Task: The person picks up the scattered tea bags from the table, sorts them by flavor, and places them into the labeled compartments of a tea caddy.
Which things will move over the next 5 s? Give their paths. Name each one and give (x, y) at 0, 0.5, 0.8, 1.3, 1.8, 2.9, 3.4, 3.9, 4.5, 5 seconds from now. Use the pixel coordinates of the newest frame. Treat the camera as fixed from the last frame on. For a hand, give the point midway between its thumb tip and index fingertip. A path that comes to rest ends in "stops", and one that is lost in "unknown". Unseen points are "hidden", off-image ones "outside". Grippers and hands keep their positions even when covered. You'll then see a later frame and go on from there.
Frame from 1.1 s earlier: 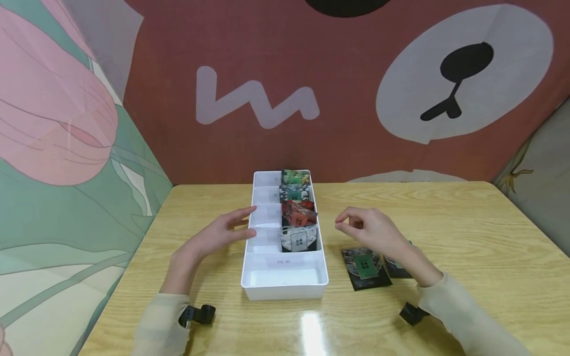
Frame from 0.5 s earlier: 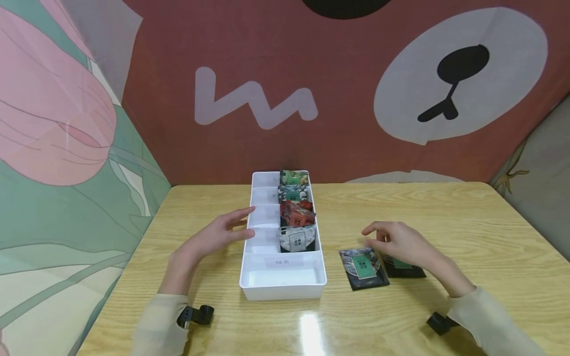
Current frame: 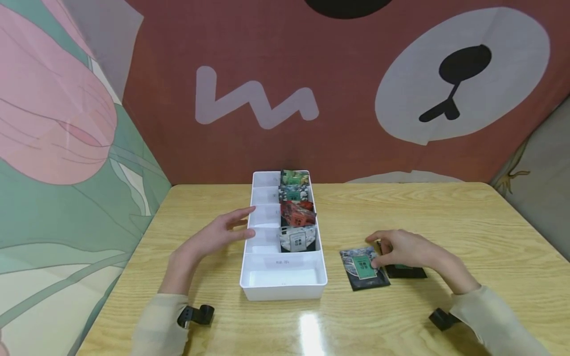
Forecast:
black tea bag with green label: (364, 268) (365, 267) (362, 269) (353, 258) (348, 240) (329, 229) (300, 242) (298, 260) stops
right hand: (371, 252) (375, 257) (375, 256) (370, 244) (371, 232) (357, 218) (324, 228) (315, 247) (319, 247) (341, 242)

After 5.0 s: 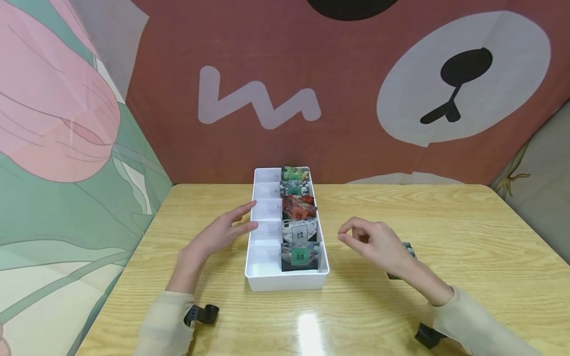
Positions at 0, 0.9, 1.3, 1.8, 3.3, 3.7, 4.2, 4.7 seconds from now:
black tea bag with green label: (407, 253) (407, 253) (407, 253) (402, 265) (381, 242) (364, 232) (339, 231) (309, 237)
right hand: (342, 238) (391, 245) (401, 249) (407, 256) (403, 233) (389, 222) (365, 217) (335, 222)

